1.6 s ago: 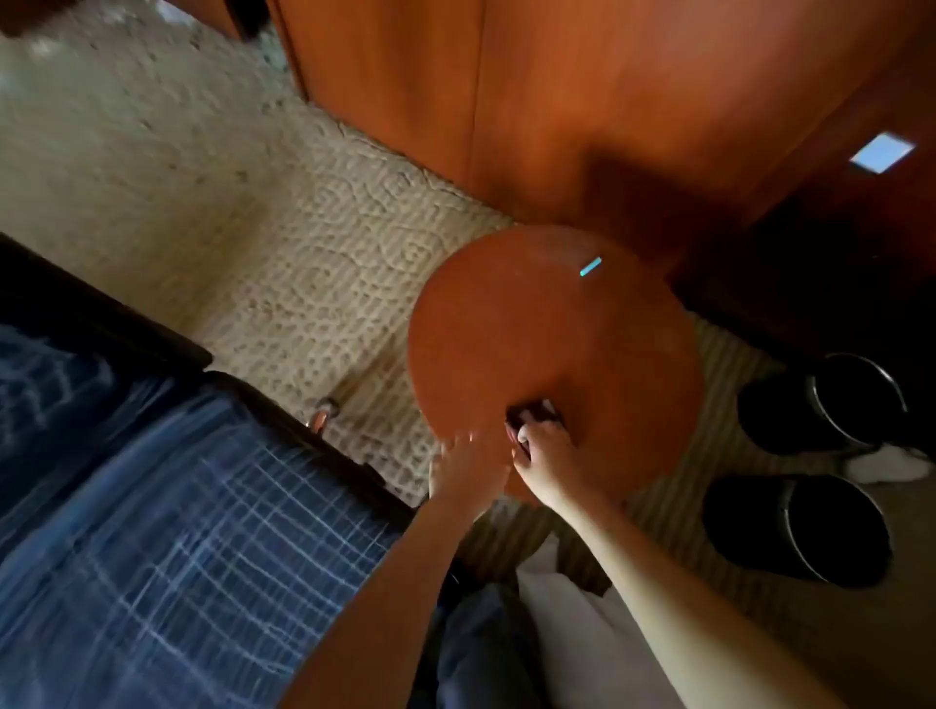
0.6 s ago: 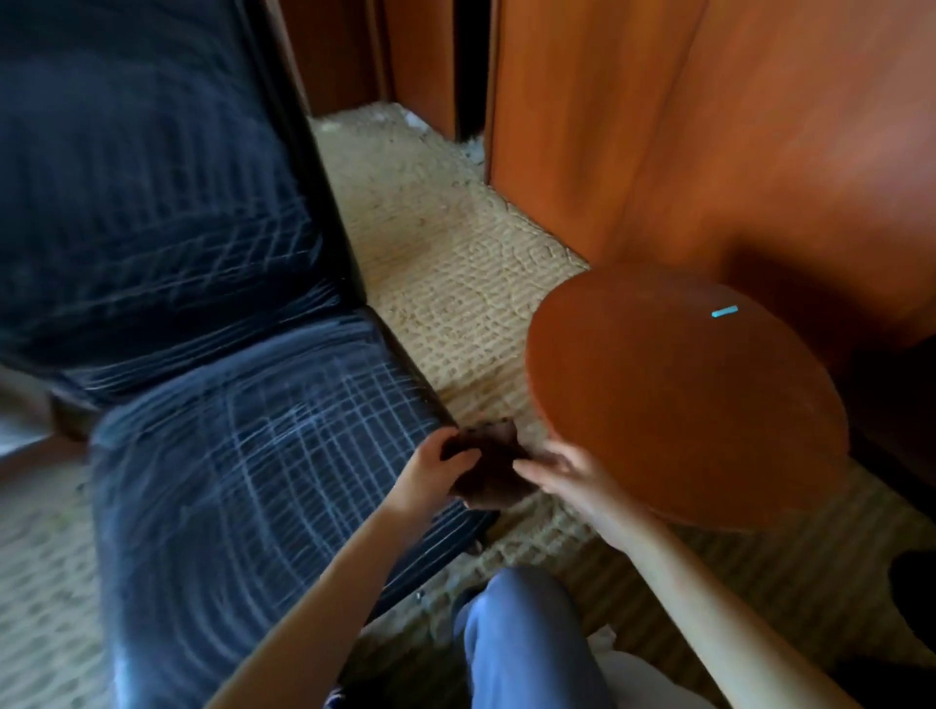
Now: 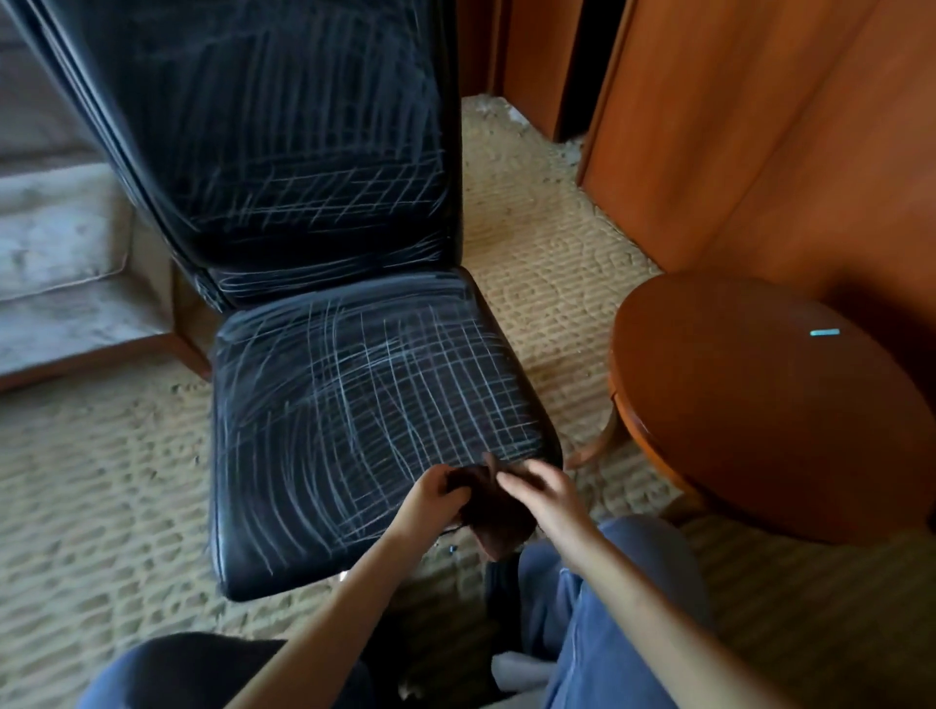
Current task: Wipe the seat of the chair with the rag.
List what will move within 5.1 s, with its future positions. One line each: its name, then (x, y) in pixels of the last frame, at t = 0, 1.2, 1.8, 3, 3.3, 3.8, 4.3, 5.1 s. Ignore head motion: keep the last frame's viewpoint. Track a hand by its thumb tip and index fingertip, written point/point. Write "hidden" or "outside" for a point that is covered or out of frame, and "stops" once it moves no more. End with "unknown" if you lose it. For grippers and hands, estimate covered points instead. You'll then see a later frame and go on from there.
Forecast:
dark brown rag: (493, 507) (539, 436) (488, 464) (435, 496) hidden hidden hidden hidden
black leather swivel chair: (366, 409) (372, 410) (379, 408) (394, 400) (400, 396) (403, 397) (412, 390) (416, 386)
left hand: (462, 497)/(468, 486) (289, 573)/(220, 529) (288, 565)/(216, 524) (293, 564)/(218, 525) (296, 563)/(220, 526) (302, 565)/(223, 531) (236, 572)/(232, 534) (230, 596)/(240, 541)
right hand: (497, 476)/(500, 484) (539, 418)/(541, 408) (504, 468)/(490, 462) (454, 503)/(441, 491) (381, 556)/(370, 555) (358, 580)/(349, 585) (346, 556)/(331, 555) (320, 575)/(310, 583)

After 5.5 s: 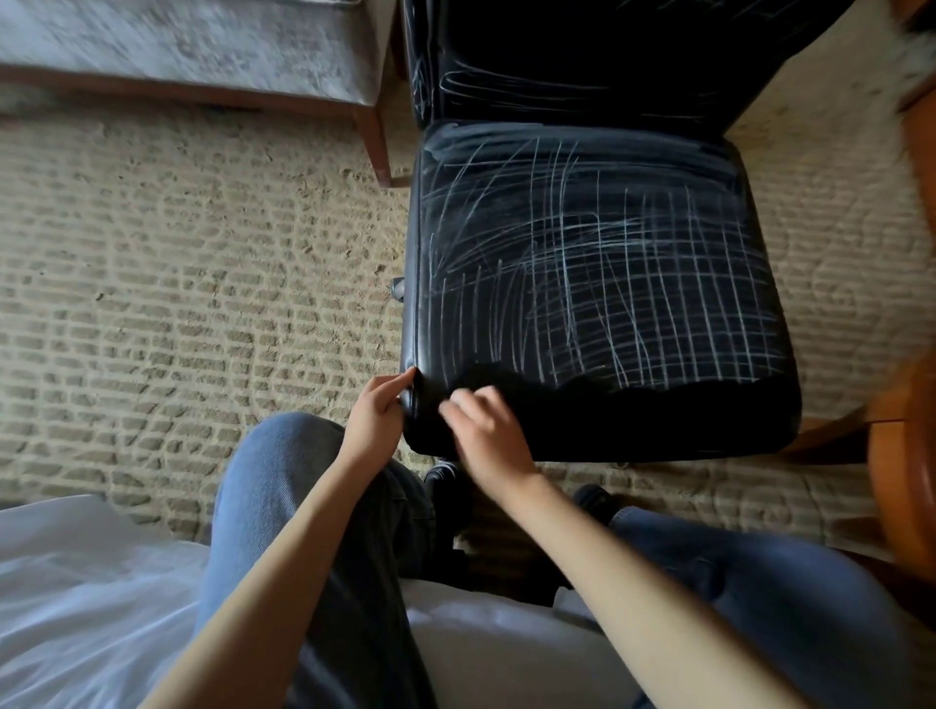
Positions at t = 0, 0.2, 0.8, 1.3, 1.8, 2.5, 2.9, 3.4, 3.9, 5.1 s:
dark brown rag: hidden hidden (432, 374) (500, 351) (517, 368) (642, 359) (570, 382) (623, 368) (680, 367) (710, 343)
left hand: (383, 408)/(409, 373) (381, 408)/(409, 374) (381, 408)/(413, 376) (392, 402)/(426, 384) (470, 410)/(430, 392) (455, 394)/(402, 351) (444, 383)/(393, 334) (474, 381)/(456, 317) (550, 407)/(540, 367) (527, 391)/(518, 361)
right hand: (462, 416)/(451, 419) (446, 426)/(445, 437) (464, 371)/(452, 376) (528, 360)/(519, 354) (548, 391)/(534, 370) (671, 381)/(657, 363) (604, 400)/(583, 378) (653, 391)/(633, 370) (709, 385)/(690, 368) (742, 357)/(722, 346)

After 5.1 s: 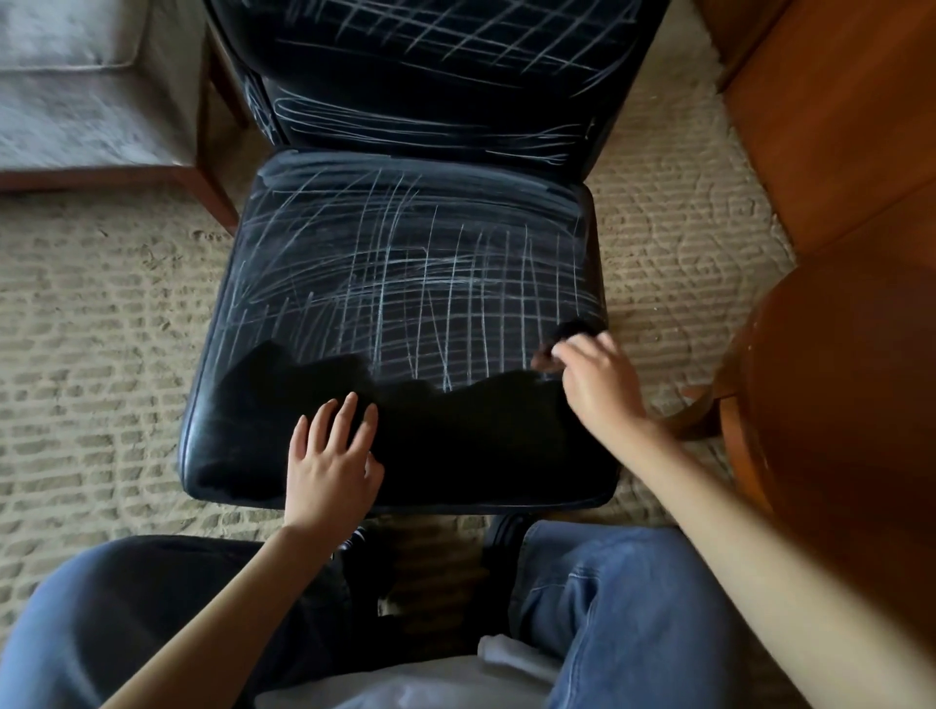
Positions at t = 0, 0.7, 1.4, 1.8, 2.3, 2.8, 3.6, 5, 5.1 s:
dark brown rag: (550, 358) (495, 405) (466, 356) (431, 360) (404, 353) (385, 337) (307, 400) (205, 440) (197, 405)
left hand: (368, 456)/(362, 420) (366, 456)/(364, 419) (370, 459)/(369, 422) (371, 460)/(371, 422) (263, 429)/(197, 435) (279, 442)/(214, 452) (290, 449)/(234, 450) (283, 460)/(253, 439) (286, 460)/(245, 442)
right hand: (581, 367)/(562, 359) (526, 405)/(502, 396) (493, 351)/(472, 341) (464, 363)/(437, 344) (438, 353)/(416, 344) (420, 334)/(397, 324) (333, 389)/(322, 393) (226, 425)/(231, 438) (224, 383)/(224, 393)

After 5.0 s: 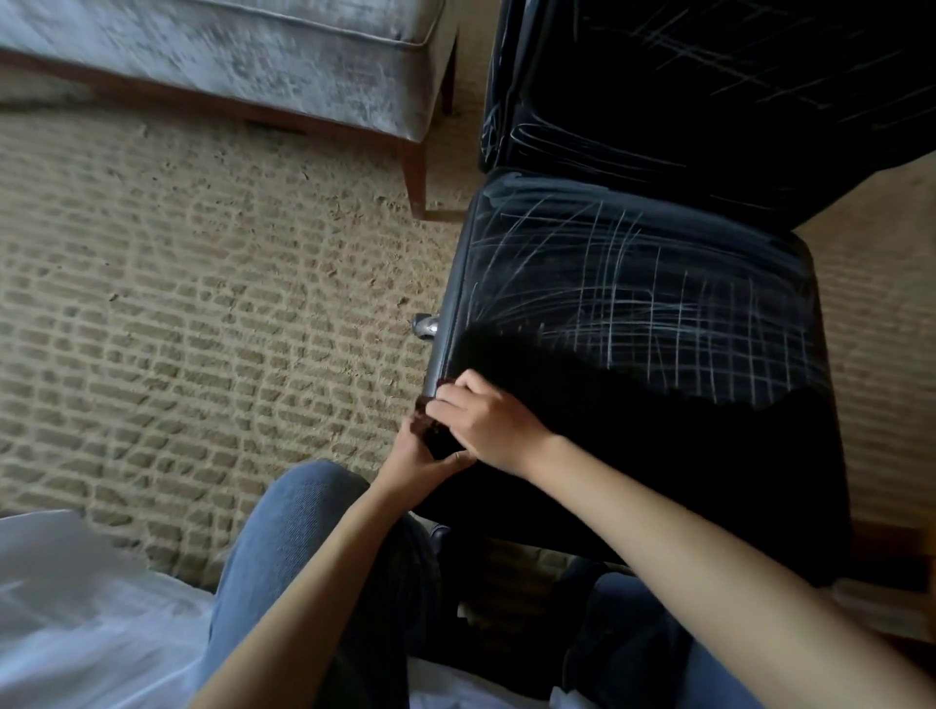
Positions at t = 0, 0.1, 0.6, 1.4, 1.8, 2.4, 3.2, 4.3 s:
dark brown rag: (426, 414) (422, 377) (627, 325) (778, 434) (777, 409) (806, 383) (715, 427) (647, 405)
left hand: (479, 455)/(444, 421) (475, 454)/(433, 421) (483, 425)/(430, 392) (573, 401)/(551, 371) (565, 400)/(548, 368) (564, 400)/(549, 368) (563, 401)/(547, 370) (568, 405)/(552, 375)
right hand: (451, 408)/(444, 419) (451, 366)/(446, 374) (649, 322)/(656, 307) (785, 438)/(801, 427) (799, 420)/(786, 405) (839, 405)/(821, 382) (751, 434)/(723, 421) (647, 406)/(641, 401)

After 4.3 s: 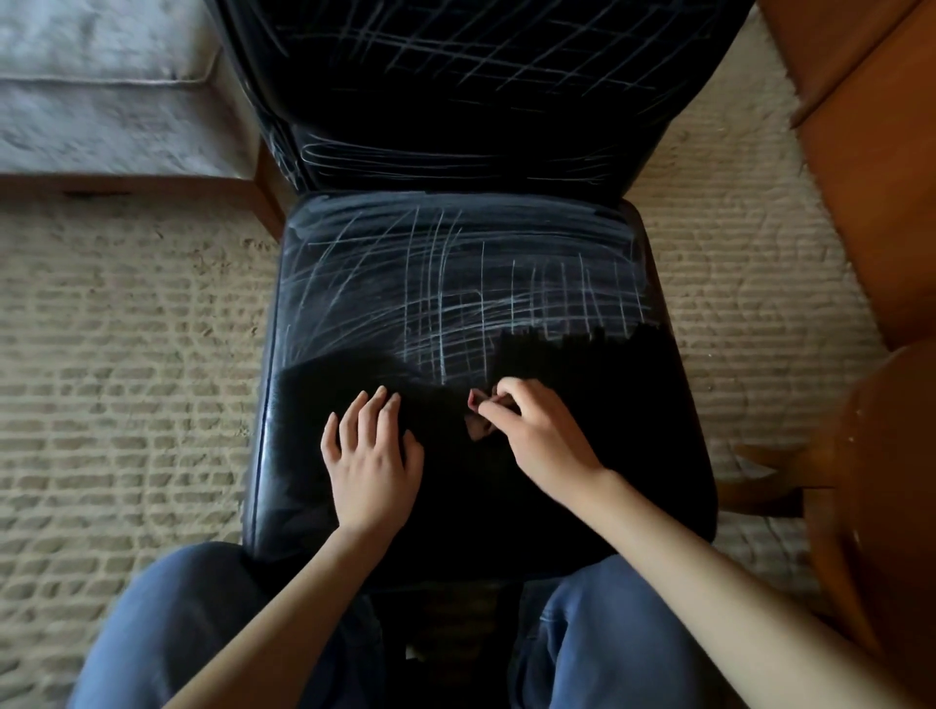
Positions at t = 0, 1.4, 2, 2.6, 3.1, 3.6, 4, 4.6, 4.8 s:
dark brown rag: (484, 414) (391, 374) (355, 392) (327, 372) (310, 375) (286, 372) (251, 419) (462, 349) (512, 377)
black leather swivel chair: (471, 376) (475, 371) (471, 366) (470, 363) (462, 359) (461, 355) (463, 350) (473, 365) (474, 369)
left hand: (404, 434)/(391, 403) (250, 437)/(257, 452) (248, 439)/(262, 454) (255, 437)/(265, 454) (251, 438)/(266, 454) (251, 439)/(268, 455) (248, 440)/(268, 457) (251, 431)/(265, 450) (249, 427)/(261, 447)
right hand: (482, 416)/(481, 409) (423, 377)/(406, 367) (386, 394)/(373, 385) (355, 366)/(339, 368) (331, 361)/(322, 369) (317, 354)/(301, 362) (293, 417)/(276, 417) (491, 352)/(471, 342) (548, 383)/(516, 367)

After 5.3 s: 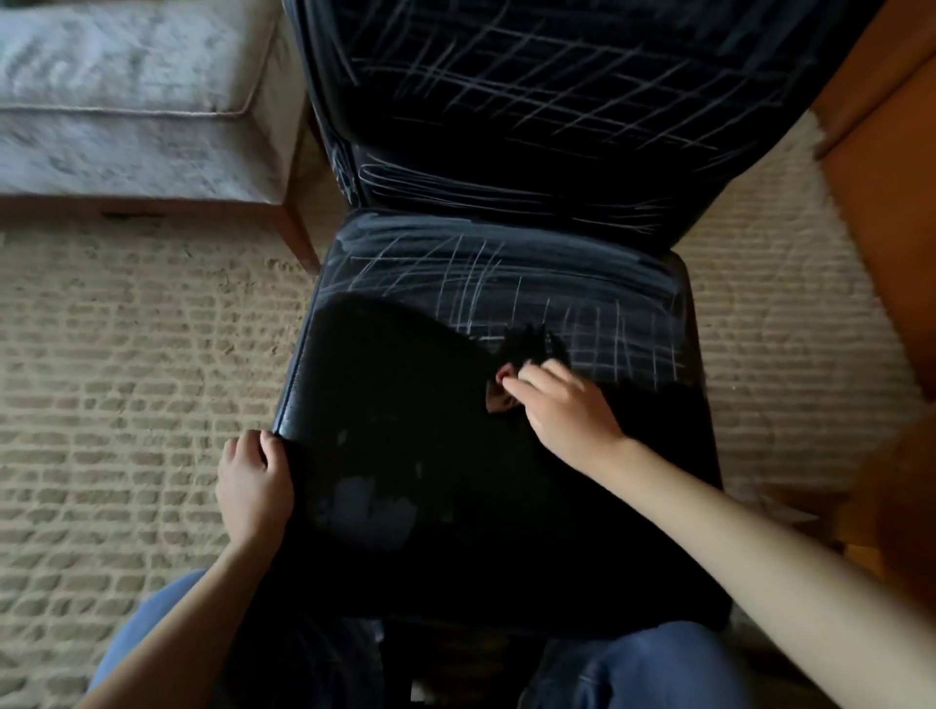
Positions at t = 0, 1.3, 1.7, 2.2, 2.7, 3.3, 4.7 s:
dark brown rag: (503, 389) (629, 359) (637, 404) (688, 429) (684, 328) (644, 291) (486, 367)
left hand: (260, 435)/(271, 454) (481, 411)/(477, 383) (480, 409)/(478, 382) (477, 411)/(476, 380) (476, 411)/(475, 379) (482, 410)/(477, 381) (486, 405)/(483, 391)
right hand: (542, 395)/(515, 384) (666, 368)/(641, 351) (671, 410)/(645, 396) (726, 435)/(699, 421) (711, 340)/(694, 318) (674, 295)/(655, 284) (514, 395)/(495, 379)

